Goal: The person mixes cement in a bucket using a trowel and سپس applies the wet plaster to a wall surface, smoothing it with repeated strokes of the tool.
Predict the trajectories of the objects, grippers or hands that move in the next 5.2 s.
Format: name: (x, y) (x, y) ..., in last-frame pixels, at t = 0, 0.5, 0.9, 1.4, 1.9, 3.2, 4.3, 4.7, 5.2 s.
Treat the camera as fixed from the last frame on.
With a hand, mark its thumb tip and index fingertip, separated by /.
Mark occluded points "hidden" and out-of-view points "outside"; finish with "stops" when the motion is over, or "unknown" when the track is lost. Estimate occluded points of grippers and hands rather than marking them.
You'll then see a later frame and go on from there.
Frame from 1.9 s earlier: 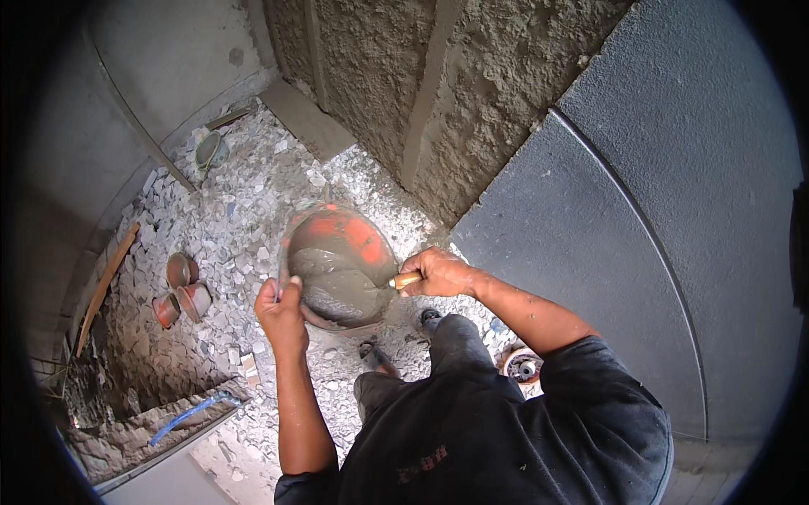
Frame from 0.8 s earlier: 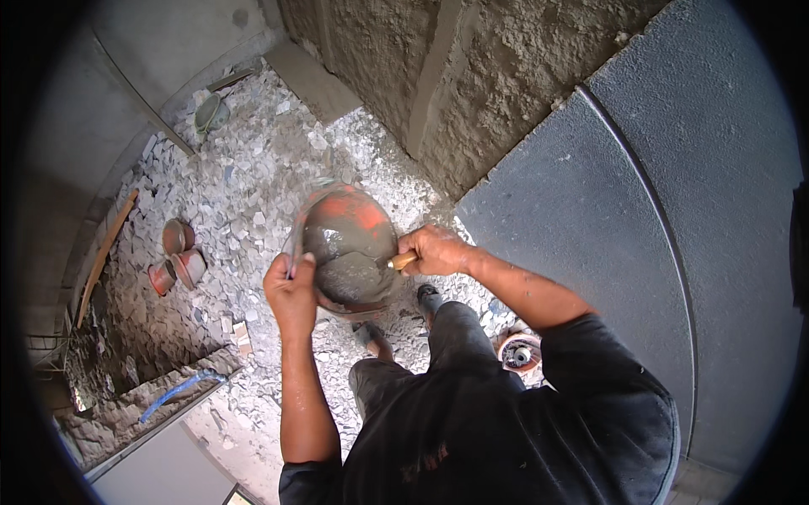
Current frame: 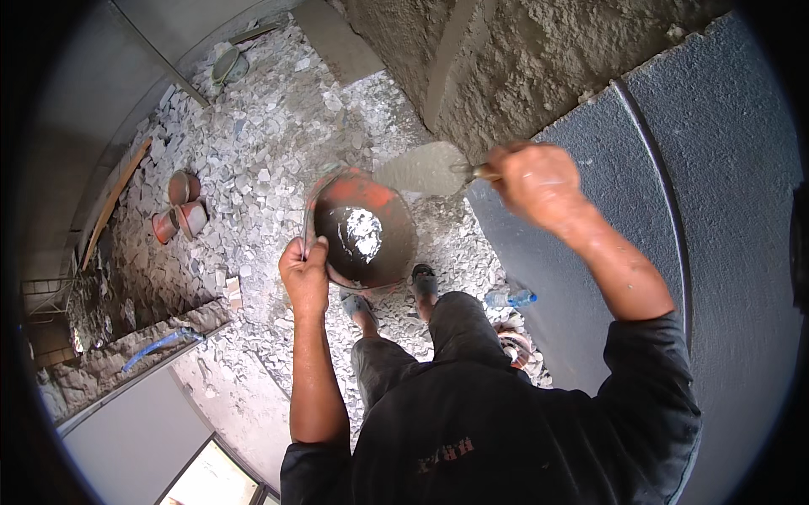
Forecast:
orange cement bucket: (362, 230) (351, 239) (348, 254) (363, 232) (354, 226) (361, 233) (367, 233) (367, 236) (368, 227)
wooden-handled trowel: (436, 169) (365, 266) (485, 144) (388, 224) (394, 208) (376, 227) (377, 234) (459, 149) (376, 224)
left hand: (321, 238)/(319, 257) (313, 255)/(307, 273) (317, 268)/(311, 282) (345, 235)/(338, 248) (331, 234)/(332, 237) (338, 235)/(337, 244) (346, 235)/(344, 244) (347, 236)/(345, 246) (352, 222)/(349, 230)
right hand: (500, 174)/(503, 170) (418, 270)/(417, 261) (501, 183)/(504, 192) (418, 224)/(420, 221) (424, 224)/(424, 224) (408, 233)/(408, 231) (405, 242)/(405, 240) (475, 179)/(478, 179) (401, 223)/(401, 221)

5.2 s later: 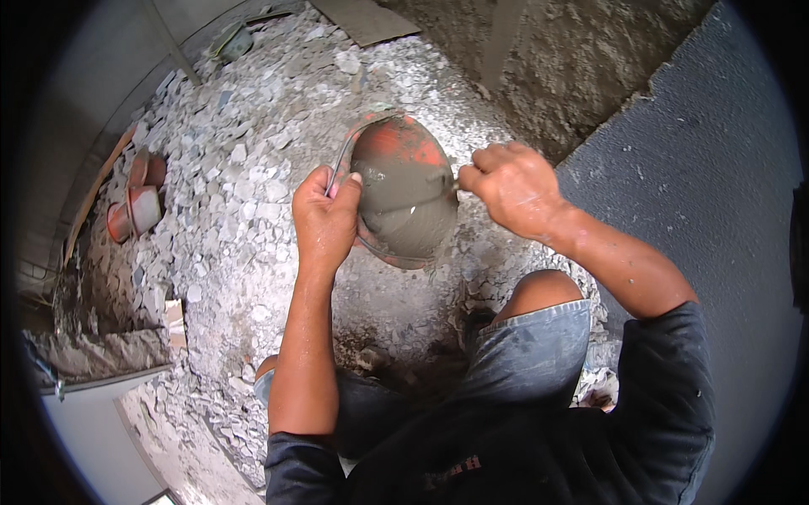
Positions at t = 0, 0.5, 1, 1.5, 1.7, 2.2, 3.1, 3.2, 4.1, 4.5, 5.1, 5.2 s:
orange cement bucket: (397, 191) (379, 203) (357, 208) (400, 189) (382, 182) (374, 185) (398, 217) (389, 226) (405, 220) (406, 218) (413, 221) (414, 221)
wooden-handled trowel: (417, 189) (392, 230) (539, 73) (445, 131) (395, 164) (384, 226) (447, 194) (423, 217) (417, 238) (415, 221) (419, 223) (418, 216)
left hand: (358, 175)/(348, 195) (338, 183)/(319, 211) (294, 214)/(290, 227) (354, 175)/(344, 197) (340, 172)/(324, 199) (330, 174)/(311, 205) (352, 214)/(346, 235) (342, 221)/(337, 240) (374, 207)/(364, 215) (372, 211)/(364, 220) (385, 214)/(379, 224) (386, 215)/(380, 224)
right hand: (479, 187)/(479, 182) (441, 222)/(447, 209) (571, 109)/(570, 116) (509, 151)/(507, 144) (461, 170)/(458, 160) (436, 230)/(442, 217) (518, 218)/(522, 211) (482, 241)/(487, 231) (465, 248)/(445, 238) (465, 243)/(445, 232) (461, 240)/(448, 229) (458, 235)/(445, 223)

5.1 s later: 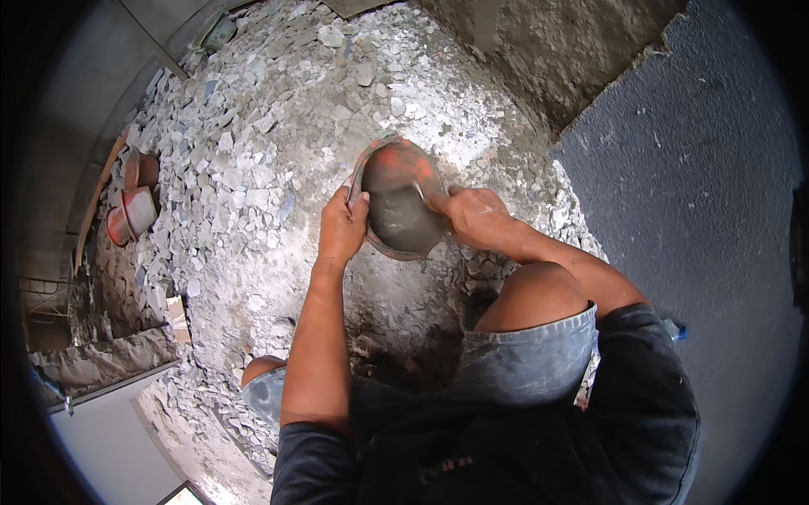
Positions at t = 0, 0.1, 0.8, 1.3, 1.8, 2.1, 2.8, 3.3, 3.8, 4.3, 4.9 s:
orange cement bucket: (399, 198) (401, 199) (395, 202) (398, 206) (404, 212) (395, 214) (381, 189) (379, 182) (374, 197) (379, 207) (387, 195)
wooden-handled trowel: (407, 199) (406, 192) (401, 207) (414, 212) (418, 211) (425, 188) (404, 196) (416, 187) (592, 90) (527, 128) (525, 68)
left hand: (367, 193)/(362, 204) (368, 194)/(363, 204) (364, 210)/(359, 219) (367, 214)/(361, 222) (375, 218)/(370, 223) (371, 216)/(360, 228) (328, 201)/(330, 210) (321, 201)/(323, 196) (329, 205)/(326, 221) (334, 214)/(334, 222) (351, 197)/(352, 209)
right hand: (455, 216)/(440, 204) (451, 211)/(437, 198) (450, 222)/(436, 213) (462, 227)/(453, 225) (463, 237)/(461, 229) (493, 203)/(491, 196) (472, 221)/(474, 208) (495, 226)/(498, 221) (631, 146)/(631, 161) (546, 160)/(557, 168) (533, 111)/(543, 109)

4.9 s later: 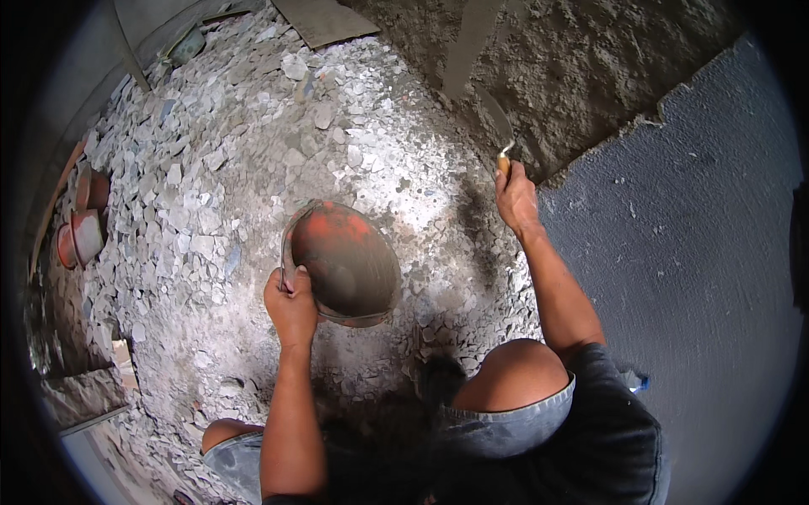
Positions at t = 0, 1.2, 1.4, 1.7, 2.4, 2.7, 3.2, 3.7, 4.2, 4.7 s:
wooden-handled trowel: (499, 125) (476, 113) (469, 116) (469, 117) (500, 144) (501, 177) (483, 134) (503, 141) (483, 133) (494, 135)
left hand: (302, 264)/(303, 278) (286, 264)/(288, 274) (285, 266)/(287, 275) (283, 263)/(285, 274) (282, 265)/(286, 275) (282, 263)/(286, 273) (285, 263)/(288, 271) (287, 262)/(289, 276) (288, 259)/(287, 279) (291, 258)/(292, 271)
right hand: (503, 173)/(512, 170) (481, 167)/(488, 169) (482, 170)/(492, 169) (484, 175)/(493, 176) (509, 199)/(517, 200) (503, 211)/(510, 216) (504, 197)/(511, 193) (516, 203)/(526, 202) (493, 165)/(503, 169) (496, 167)/(506, 173)

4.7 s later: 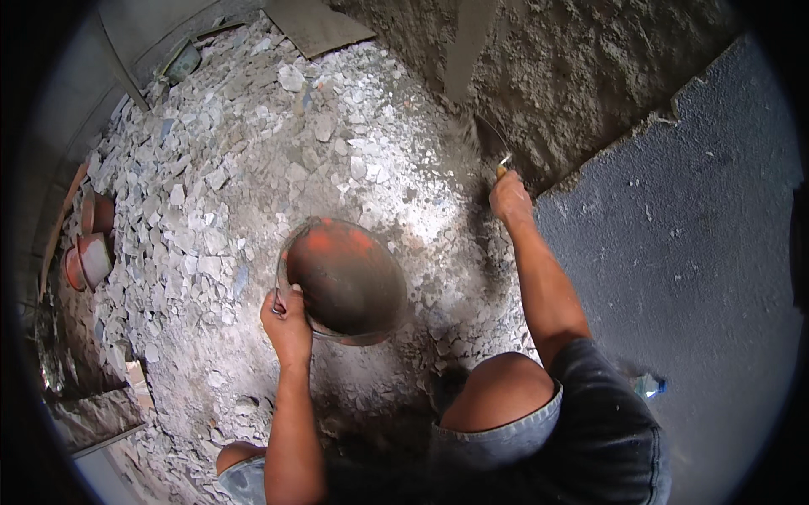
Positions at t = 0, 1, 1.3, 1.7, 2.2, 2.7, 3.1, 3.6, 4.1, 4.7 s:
orange cement bucket: (343, 280) (348, 277) (340, 283) (339, 283) (340, 283) (333, 289) (342, 287) (347, 284) (347, 282) (352, 303)
wooden-handled trowel: (494, 139) (518, 151) (526, 169) (516, 152) (487, 176) (420, 173) (462, 197) (503, 112) (549, 87) (366, 261)
left hand: (293, 284)/(295, 296) (288, 285)/(290, 298) (289, 283)/(292, 294) (289, 285)/(291, 297) (293, 288)/(295, 299) (288, 287)/(291, 299) (295, 291)/(298, 300) (299, 285)/(302, 290) (302, 281)/(304, 285) (319, 306)/(321, 313)
right hand: (498, 173)/(509, 178) (516, 187)/(527, 190) (531, 209)/(542, 213) (528, 209)/(540, 207) (491, 222)/(500, 225) (453, 209)/(463, 208) (474, 257)/(487, 251) (524, 141)/(534, 147) (575, 126)/(585, 135) (419, 272)/(426, 262)

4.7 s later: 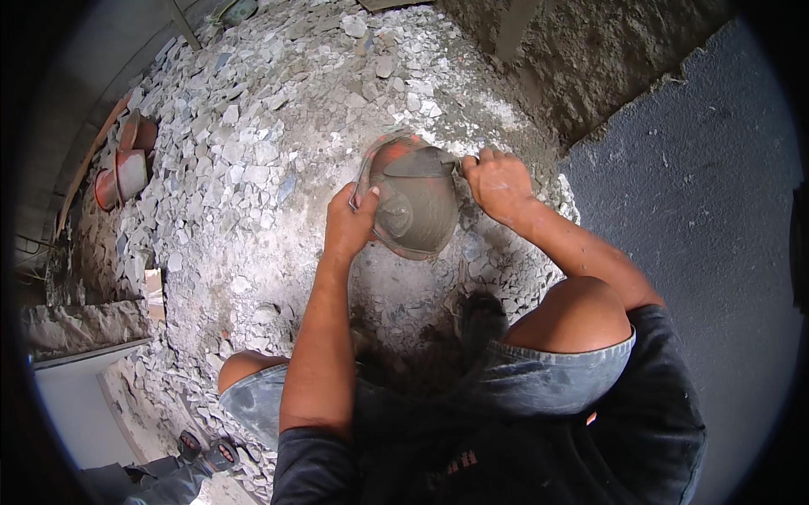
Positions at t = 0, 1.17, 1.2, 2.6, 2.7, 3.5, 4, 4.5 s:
orange cement bucket: (408, 194) (436, 186) (432, 188) (395, 187) (396, 186) (394, 184) stops
wooden-handled trowel: (425, 163) (450, 209) (447, 212) (584, 176) (597, 159) (551, 145) (578, 95) (585, 51)
left hand: (377, 191)/(376, 201) (430, 189)/(412, 199) (430, 188)/(412, 199) (350, 168)/(352, 185) (352, 171)/(354, 189) (349, 168)/(346, 184) (356, 162)/(355, 177) (351, 160)/(350, 179)
right hand: (471, 178)/(477, 172) (496, 208)/(498, 203) (493, 216)/(494, 209) (600, 202)/(605, 208) (612, 190)/(616, 198) (569, 166)/(578, 172) (608, 118)/(618, 121) (630, 107)/(638, 109)

